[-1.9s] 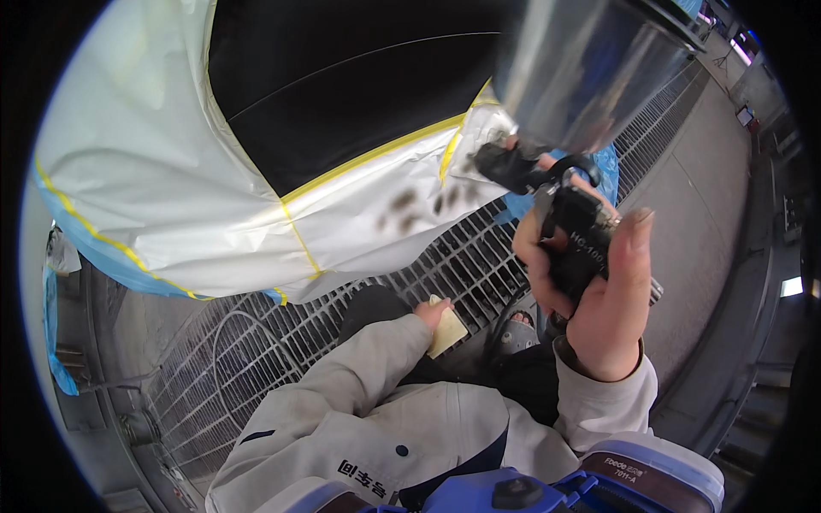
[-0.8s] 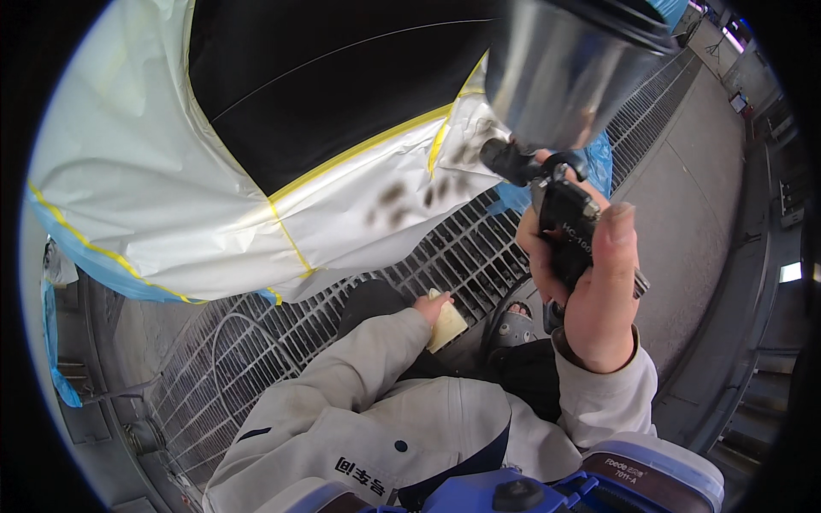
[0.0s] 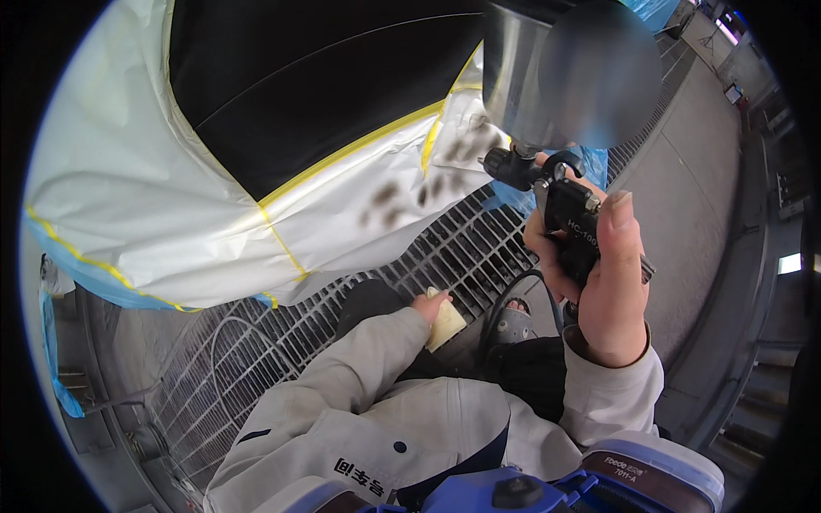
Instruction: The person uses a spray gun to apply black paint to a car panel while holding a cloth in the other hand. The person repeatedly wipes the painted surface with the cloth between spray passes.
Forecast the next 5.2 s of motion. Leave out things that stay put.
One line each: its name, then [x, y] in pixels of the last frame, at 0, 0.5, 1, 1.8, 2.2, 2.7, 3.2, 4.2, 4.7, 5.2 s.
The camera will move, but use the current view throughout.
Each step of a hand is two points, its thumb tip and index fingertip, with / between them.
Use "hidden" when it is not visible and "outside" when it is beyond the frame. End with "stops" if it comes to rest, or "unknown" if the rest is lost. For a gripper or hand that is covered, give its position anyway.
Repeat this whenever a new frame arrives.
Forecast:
black spray gun with metal cup: [559, 173] [598, 168] [621, 161] [596, 162] [630, 152] [637, 146] [648, 151] [662, 146] [667, 146] [615, 183]
pale yellow cloth: [445, 322] [446, 323] [446, 322] [445, 324] [441, 323] [440, 324] [439, 325] [437, 326] [439, 325] [483, 296]
right hand: [618, 182]/[525, 163] [656, 182]/[555, 177] [676, 182]/[580, 179] [656, 174]/[569, 200] [690, 169]/[600, 197] [693, 167]/[599, 186] [706, 167]/[618, 179] [709, 163]/[627, 172] [706, 164]/[633, 178] [675, 210]/[583, 157]

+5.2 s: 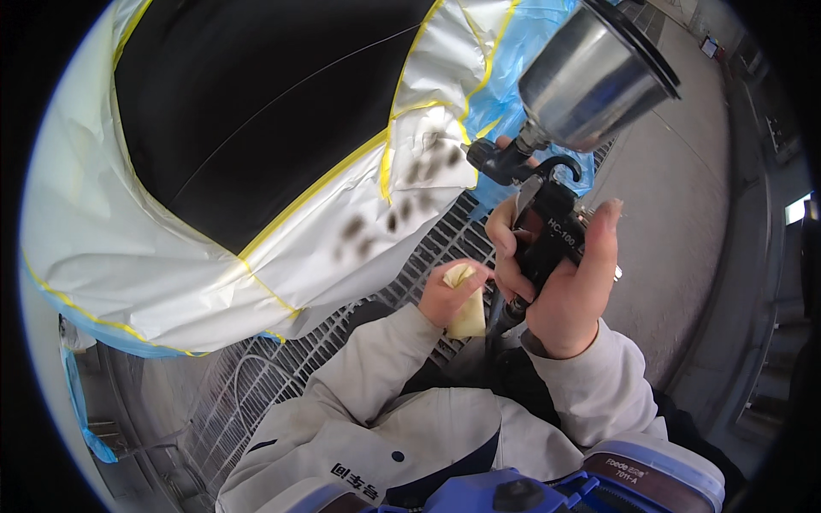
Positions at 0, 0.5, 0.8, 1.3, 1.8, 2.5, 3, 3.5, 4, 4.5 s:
black spray gun with metal cup: [545, 177] [539, 182] [530, 193] [523, 187] [517, 185] [531, 203] [525, 198] [522, 196] [503, 204] [475, 226]
pale yellow cloth: [466, 305] [462, 305] [457, 302] [331, 285] [249, 288] stops
left hand: [482, 277]/[490, 279] [499, 304]/[504, 284] [477, 291]/[484, 278] [318, 250]/[317, 249] [250, 252]/[237, 265] [250, 252]/[235, 269] [247, 253]/[234, 272] [241, 252]/[234, 271] [243, 251]/[232, 272] [249, 247]/[238, 271]
right hand: [621, 192]/[509, 156] [620, 202]/[496, 169] [611, 214]/[488, 177] [604, 223]/[485, 171] [603, 220]/[477, 180] [609, 239]/[497, 180] [611, 229]/[481, 239] [584, 223]/[475, 253] [574, 224]/[462, 259] [552, 232]/[442, 206]

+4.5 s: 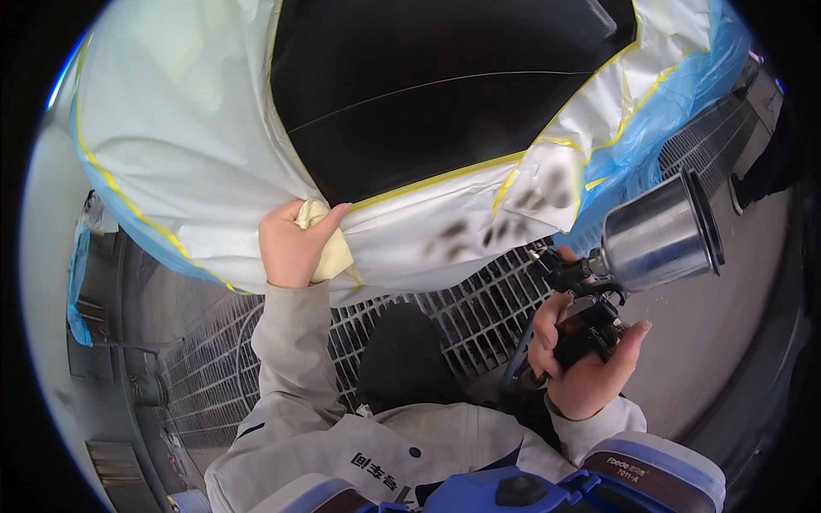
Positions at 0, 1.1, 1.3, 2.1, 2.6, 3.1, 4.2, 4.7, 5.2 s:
pale yellow cloth: [327, 244] [303, 185] [303, 188] [196, 196] [298, 68] [333, 34] [323, 130] [336, 177] [339, 195]
left hand: [345, 208]/[322, 227] [291, 149]/[281, 166] [293, 152]/[284, 170] [276, 247]/[223, 209] [373, 99]/[349, 36] [385, 59]/outside [373, 169]/[358, 107] [385, 209]/[368, 164] [394, 205]/[375, 158]
right hand: [661, 313]/[566, 251] [654, 319]/[558, 258] [653, 320]/[556, 259] [654, 312]/[560, 253] [641, 305]/[565, 250] [648, 307]/[570, 249] [639, 301]/[561, 253] [640, 309]/[557, 253] [639, 308]/[562, 255]

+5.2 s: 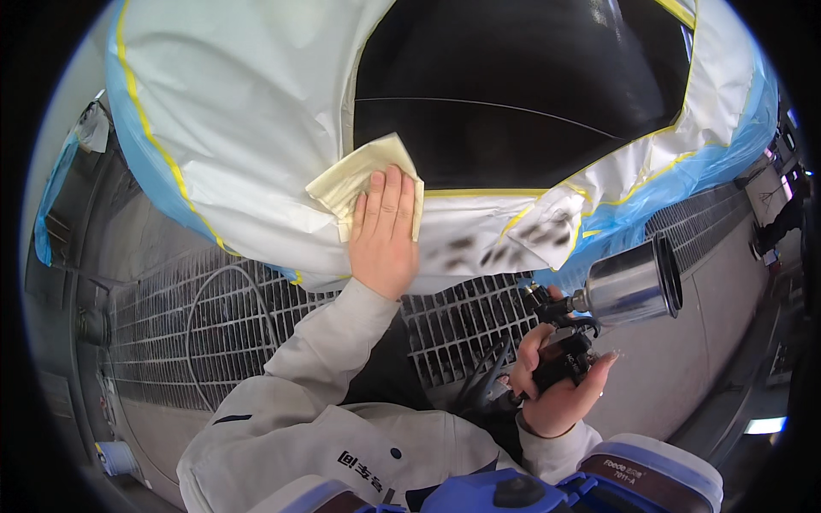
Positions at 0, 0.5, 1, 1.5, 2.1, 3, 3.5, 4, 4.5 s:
black spray gun with metal cup: [577, 314] [581, 317] [588, 324] [578, 318] [592, 321] [591, 321] [595, 323] [594, 324] [588, 318]
pale yellow cloth: [364, 180] [362, 152] [354, 171] [545, 181] [433, 179] [345, 150] [298, 89] [273, 149] [303, 132]
left hand: [412, 205]/[413, 154] [397, 205]/[410, 154] [379, 224]/[390, 182] [504, 212]/[541, 190] [414, 224]/[444, 203] [349, 204]/[377, 156] [325, 162]/[339, 102] [292, 130]/[293, 120] [337, 108]/[316, 102]
right hand: [621, 351]/[557, 292] [624, 350]/[559, 293] [635, 365]/[557, 311] [630, 359]/[559, 296] [636, 357]/[565, 297] [638, 359]/[569, 303] [642, 360]/[557, 334] [641, 360]/[548, 357] [636, 361]/[568, 308]

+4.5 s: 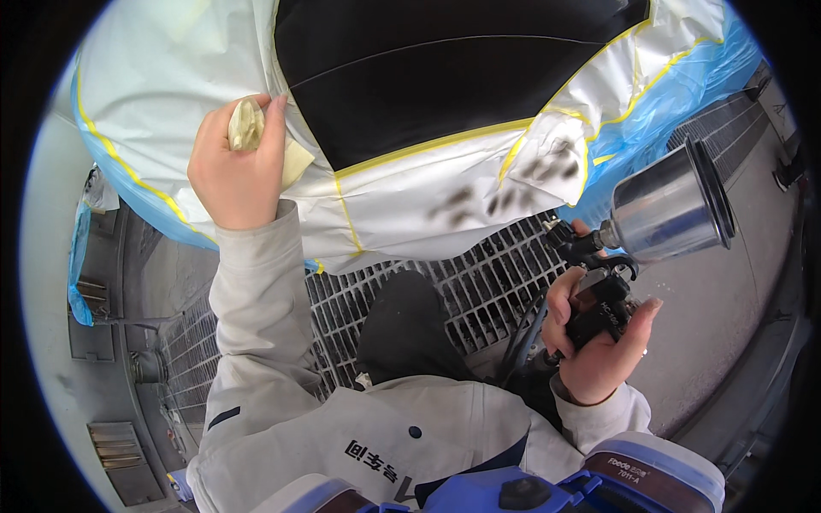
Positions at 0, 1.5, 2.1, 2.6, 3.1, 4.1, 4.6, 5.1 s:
black spray gun with metal cup: [605, 251] [592, 247] [587, 243] [583, 243] [589, 252] [628, 242] [632, 245] [628, 262]
pale yellow cloth: [259, 133] [270, 121] [266, 120] [266, 122] [398, 270] outside outside outside
left hand: [283, 101]/[263, 103] [292, 84]/[266, 97] [284, 86]/[262, 93] [283, 90]/[260, 96] [364, 194]/[398, 211] outside outside [396, 19]/outside
right hand: [671, 296]/[581, 243] [662, 290]/[558, 253] [653, 277]/[553, 229] [656, 281]/[554, 236] [652, 289]/[557, 252] [674, 285]/[593, 264] [674, 291]/[597, 252] [674, 304]/[595, 237]

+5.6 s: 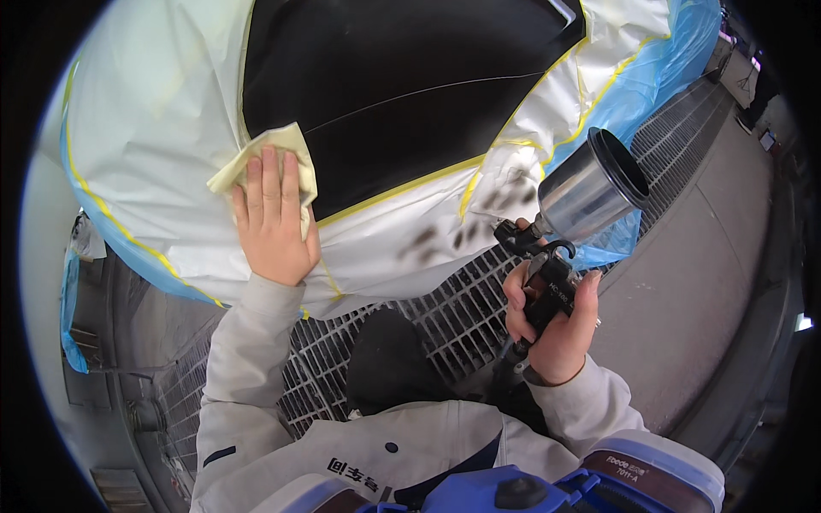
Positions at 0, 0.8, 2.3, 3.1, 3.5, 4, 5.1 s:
black spray gun with metal cup: [548, 246] [540, 248] [552, 251] [561, 250] [565, 250] [593, 244] [588, 242]
pale yellow cloth: [267, 167] [272, 152] [313, 202] [330, 244] [320, 248] stops
left hand: [301, 215]/[290, 158] [312, 203]/[297, 145] [337, 245]/[336, 184] [335, 213]/[319, 220] [326, 212]/[312, 222] stops
right hand: [607, 266]/[525, 240] [600, 265]/[514, 249] [606, 270]/[524, 251] [619, 272]/[536, 239] [621, 267]/[534, 234] [645, 264]/[564, 228] [642, 267]/[567, 232]

